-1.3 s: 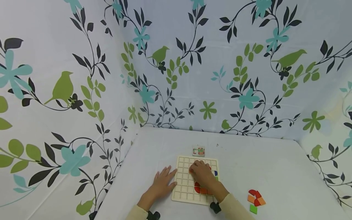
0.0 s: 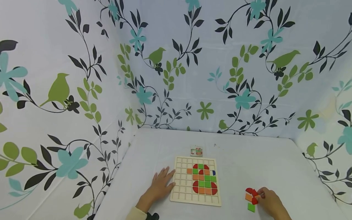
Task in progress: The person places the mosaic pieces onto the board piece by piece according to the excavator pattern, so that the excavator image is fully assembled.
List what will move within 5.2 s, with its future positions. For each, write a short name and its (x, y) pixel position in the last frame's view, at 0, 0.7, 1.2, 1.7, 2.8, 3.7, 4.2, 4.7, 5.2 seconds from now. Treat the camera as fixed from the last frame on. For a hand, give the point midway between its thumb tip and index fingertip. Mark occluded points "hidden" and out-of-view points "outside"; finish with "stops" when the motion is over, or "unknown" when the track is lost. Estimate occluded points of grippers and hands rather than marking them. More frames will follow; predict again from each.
orange square tile: (258, 197) (259, 194) (253, 180) (233, 172) (219, 169) (185, 170) stops
right hand: (254, 196) (256, 194) (249, 178) (231, 172) (216, 168) (181, 170) (179, 171) (179, 171) (185, 170)

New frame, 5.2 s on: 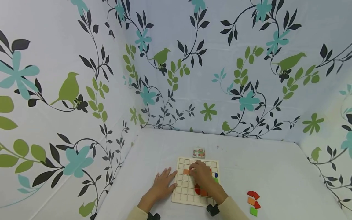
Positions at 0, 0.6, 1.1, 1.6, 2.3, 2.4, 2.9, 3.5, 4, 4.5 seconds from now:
orange square tile: (251, 200) (251, 200) (251, 200) (249, 199) (243, 193) (242, 192) (238, 185) stops
red quarter-circle tile: (251, 193) (251, 193) (251, 193) (251, 193) hidden hidden hidden (251, 187) (250, 184) (245, 175)
right hand: (188, 170) (242, 184) (249, 199) (243, 198) (239, 193) (238, 192) (235, 185) (247, 187) (246, 183) (241, 175)

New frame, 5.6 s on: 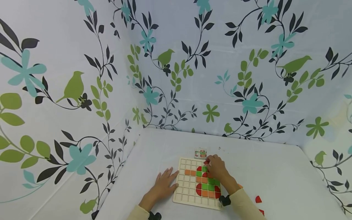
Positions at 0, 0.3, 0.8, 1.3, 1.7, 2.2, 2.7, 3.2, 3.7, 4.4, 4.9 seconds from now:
orange square tile: (241, 186) (241, 186) (241, 186) (241, 186) (241, 186) (241, 186) (240, 187) (239, 187) (235, 182) (226, 183) (228, 181)
red quarter-circle tile: (207, 162) (188, 167) (183, 171) stops
right hand: (203, 162) (185, 169) (179, 173) (178, 172) (179, 173) (206, 169) (241, 184) (235, 186) (231, 181) (222, 182) (224, 180)

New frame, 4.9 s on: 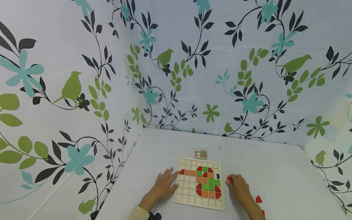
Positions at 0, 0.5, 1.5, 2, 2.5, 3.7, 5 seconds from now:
orange square tile: (228, 182) (214, 170) (181, 176) stops
green square tile: (256, 216) (256, 216) (256, 216) (256, 216) (256, 216) (256, 216) (251, 206)
right hand: (224, 180) (211, 169) (177, 177) stops

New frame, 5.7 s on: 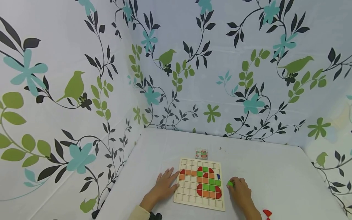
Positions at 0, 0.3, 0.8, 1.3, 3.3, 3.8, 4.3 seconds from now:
red quarter-circle tile: (268, 219) (268, 219) (268, 219) (268, 219) hidden hidden (252, 204)
green square tile: (230, 184) (227, 182) (214, 177) (183, 181) (181, 183) stops
right hand: (226, 184) (223, 181) (209, 176) (178, 183) unknown

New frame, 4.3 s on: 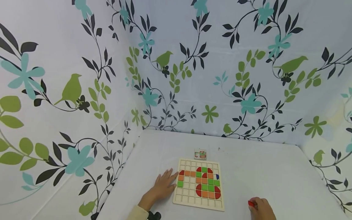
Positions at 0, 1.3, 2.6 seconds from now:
red quarter-circle tile: (251, 204) (179, 191) (179, 189)
right hand: (247, 205) (175, 192) (176, 190)

